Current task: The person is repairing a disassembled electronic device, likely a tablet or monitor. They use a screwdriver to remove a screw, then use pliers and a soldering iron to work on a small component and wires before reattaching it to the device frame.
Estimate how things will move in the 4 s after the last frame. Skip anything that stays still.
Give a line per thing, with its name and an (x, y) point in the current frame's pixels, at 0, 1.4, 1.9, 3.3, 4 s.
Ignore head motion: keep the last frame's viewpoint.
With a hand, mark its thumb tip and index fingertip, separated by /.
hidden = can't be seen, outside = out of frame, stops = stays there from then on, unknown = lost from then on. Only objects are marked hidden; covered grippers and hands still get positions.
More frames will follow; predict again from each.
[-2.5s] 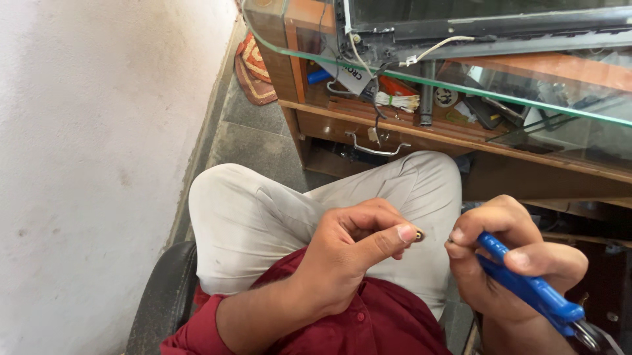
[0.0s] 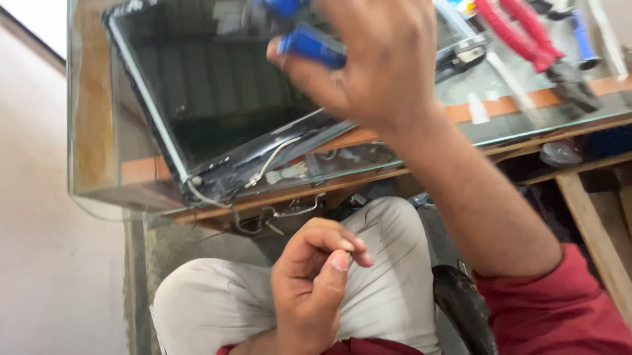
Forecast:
blue-handled wire cutters: (296, 30) (409, 155) stops
red-handled pliers: (533, 47) (560, 57) outside outside outside
small brass threaded insert: (350, 254) (357, 295) (359, 302) (306, 321) (323, 319)
left hand: (343, 257)/(348, 253) (349, 303)/(354, 298) (350, 312)/(358, 306) (301, 331)/(301, 322) outside/(308, 354)
right hand: (297, 63)/(312, 13) (573, 100)/(600, 86) outside outside outside

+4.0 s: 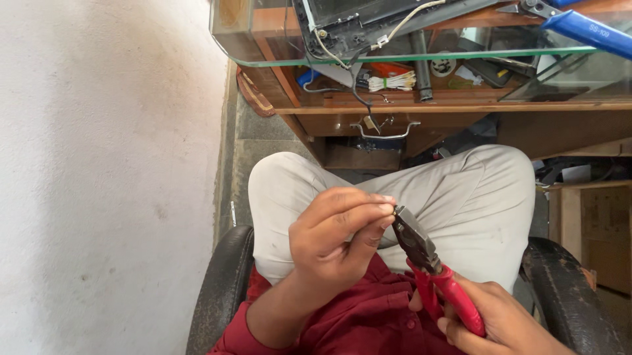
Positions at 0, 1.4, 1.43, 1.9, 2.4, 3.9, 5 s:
red-handled pliers: (434, 271) (443, 286) (444, 278) (404, 221) (365, 229) (302, 270) (304, 269)
blue precision screwdriver: outside outside outside outside hidden (403, 295) (393, 276)
small brass threaded insert: (396, 208) hidden hidden hidden (419, 249) (362, 285) (363, 276)
left hand: (391, 218)/(386, 209) (437, 349)/(472, 312) (431, 344)/(470, 309) (427, 254)/(405, 238) (369, 232)/(362, 216) (318, 256)/(306, 262) (316, 255)/(311, 257)
right hand: (452, 326)/(420, 289) (430, 305)/(421, 268) (427, 299)/(418, 266) outside outside (405, 299)/(396, 296) (390, 281)/(382, 282)

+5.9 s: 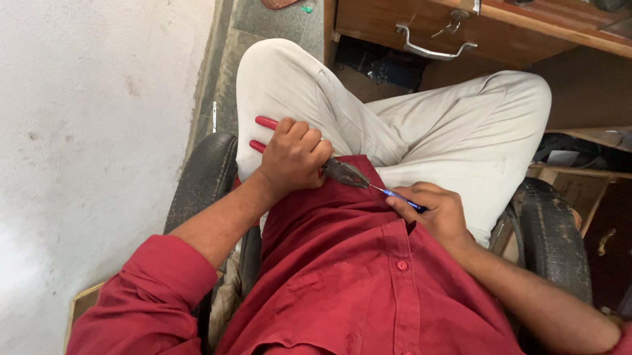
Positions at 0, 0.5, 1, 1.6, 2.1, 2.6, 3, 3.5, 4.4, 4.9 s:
red-handled pliers: (314, 163) (315, 162) (321, 163) (387, 142) (420, 128) (454, 158) (461, 165) (474, 176) (468, 183) (461, 191)
blue precision screwdriver: (400, 199) (401, 198) (451, 183) (503, 161) (570, 141) outside outside outside outside outside
small brass threaded insert: (369, 184) (370, 186) (382, 184) (454, 165) (498, 138) (543, 149) (549, 137) (567, 131) (562, 134) (549, 146)
left hand: (323, 154)/(316, 155) (322, 156)/(316, 156) (330, 154)/(324, 153) (401, 131)/(390, 134) (438, 118)/(423, 120) (486, 179)/(453, 168) (491, 206)/(453, 181) (508, 225)/(473, 201) (504, 230)/(473, 208) (494, 223)/(486, 229)
right hand: (391, 201)/(390, 194) (391, 202)/(393, 185) (420, 190)/(419, 183) (454, 166)/(448, 168) (497, 144)/(493, 135) (557, 146)/(571, 134) (566, 142)/(570, 128) (573, 140)/(583, 120) (572, 147)/(574, 120) (560, 164)/(580, 131)

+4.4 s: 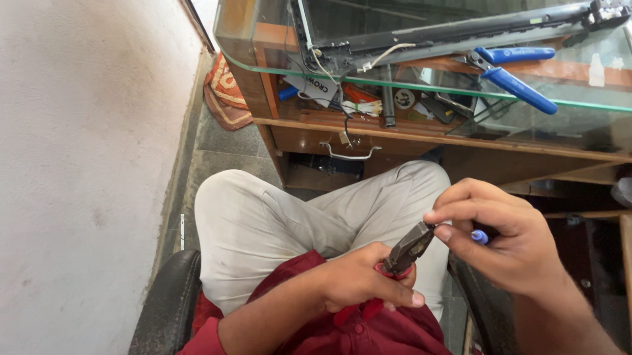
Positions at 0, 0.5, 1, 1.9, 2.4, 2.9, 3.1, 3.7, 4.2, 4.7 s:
red-handled pliers: (387, 270) (388, 276) (396, 307) outside outside outside outside hidden hidden hidden
blue precision screwdriver: (479, 237) (471, 252) (471, 277) outside outside outside outside (616, 208) (458, 224) (437, 206)
small brass threaded insert: (432, 225) (429, 233) (430, 257) hidden hidden outside outside (537, 175) (406, 190) (380, 193)
left hand: (421, 305)/(396, 290) (416, 299)/(414, 305) (393, 322)/(406, 310) outside outside outside outside (534, 191)/(530, 181) (393, 203)/(402, 190) (370, 198)/(363, 191)
right hand: (440, 233)/(431, 216) (436, 247)/(435, 224) (439, 270)/(438, 251) outside outside outside outside (526, 160)/(542, 151) (407, 189)/(415, 172) (391, 200)/(389, 185)

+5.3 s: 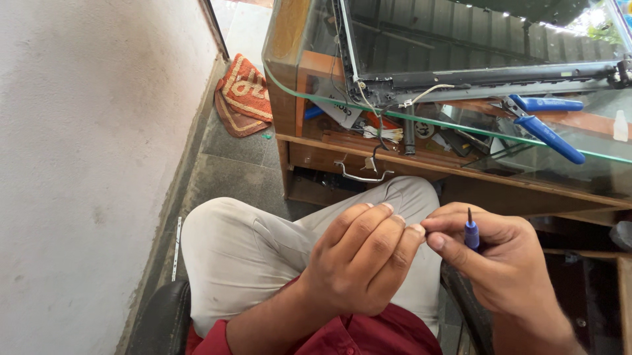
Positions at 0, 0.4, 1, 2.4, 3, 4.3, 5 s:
blue precision screwdriver: (471, 234) (489, 218) (496, 190) (486, 179) (483, 178) (483, 7) (441, 27)
small brass threaded insert: (425, 231) (435, 217) (446, 194) (444, 188) (439, 186) (368, 53) (386, 34)
left hand: (413, 240)/(414, 223) (415, 229)/(426, 211) (437, 202)/(437, 185) (439, 192)/(436, 179) (431, 189)/(429, 177) (361, 62)/(362, 48) (379, 44)/(381, 30)
right hand: (437, 241)/(428, 228) (444, 231)/(442, 212) (454, 207)/(448, 191) (455, 198)/(446, 184) (449, 195)/(440, 182) (468, 18)/(473, 11) (429, 39)/(432, 25)

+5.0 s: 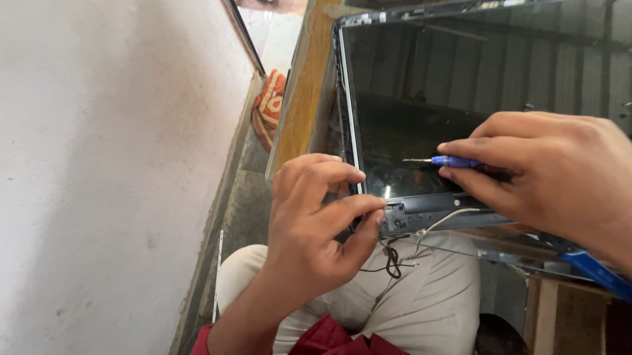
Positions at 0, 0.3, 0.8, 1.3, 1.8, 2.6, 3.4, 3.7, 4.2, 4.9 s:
blue precision screwdriver: (460, 163) (451, 172) (444, 170) (436, 161) stops
small brass threaded insert: (384, 207) (360, 198) (363, 196) (370, 205) (384, 203) hidden hidden hidden (355, 221) hidden
left hand: (376, 215)/(377, 205) (351, 206)/(351, 193) (360, 205)/(351, 195) (366, 209)/(357, 203) (378, 204)/(372, 197) (347, 227)/(340, 216) (320, 226)/(311, 210) (314, 223)/(307, 211) (322, 229)/(312, 214) (325, 231)/(309, 223)
right hand: (445, 175)/(451, 155) (444, 184)/(441, 159) (437, 187)/(435, 155) (413, 237)/(391, 208) (404, 231)/(390, 206) (413, 223)/(408, 208) (374, 235)/(366, 216) (386, 250)/(363, 213) (376, 235)/(367, 213) (402, 255)/(368, 222)

